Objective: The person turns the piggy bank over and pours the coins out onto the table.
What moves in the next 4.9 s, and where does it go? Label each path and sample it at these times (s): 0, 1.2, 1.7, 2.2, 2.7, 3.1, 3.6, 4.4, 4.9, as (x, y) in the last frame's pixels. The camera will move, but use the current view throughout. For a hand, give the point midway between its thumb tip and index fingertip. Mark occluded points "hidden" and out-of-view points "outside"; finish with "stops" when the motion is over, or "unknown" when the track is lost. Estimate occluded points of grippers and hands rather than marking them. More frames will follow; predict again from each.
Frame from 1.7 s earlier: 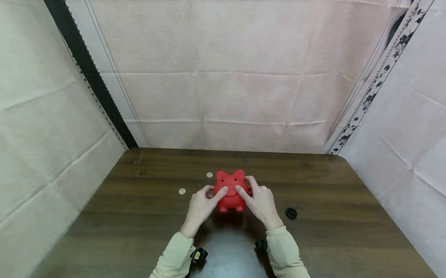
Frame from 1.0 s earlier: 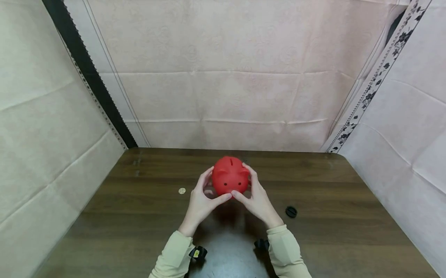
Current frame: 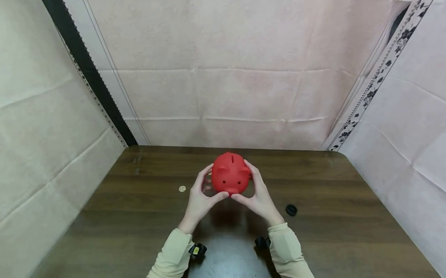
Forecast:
red piggy bank: (231, 174) (231, 183) (234, 170) (232, 175) (221, 172) (235, 168) (242, 171) (237, 174) (231, 179)
left hand: (219, 179) (220, 179) (227, 182) (232, 184) (217, 178) (226, 179) (235, 181) (224, 181) (221, 178)
right hand: (236, 178) (237, 178) (239, 177) (240, 179) (229, 179) (244, 173) (253, 178) (243, 178) (238, 177)

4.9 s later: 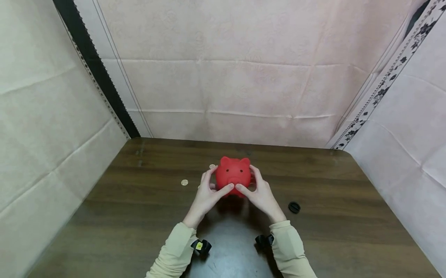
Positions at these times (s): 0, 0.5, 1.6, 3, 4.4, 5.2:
red piggy bank: (233, 176) (234, 167) (235, 167) (233, 180) (231, 171) (232, 174)

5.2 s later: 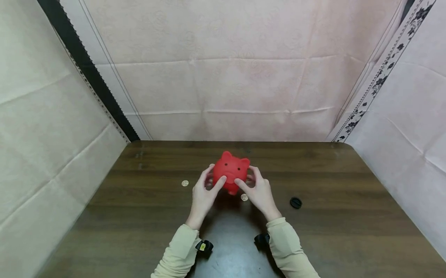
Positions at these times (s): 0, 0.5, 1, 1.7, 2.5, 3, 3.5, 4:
red piggy bank: (231, 173) (227, 175) (229, 172) (234, 169) (229, 165) (227, 164) (231, 170) (227, 174)
left hand: (218, 171) (217, 170) (230, 176) (232, 176) (220, 170) (219, 168) (225, 173) (222, 177)

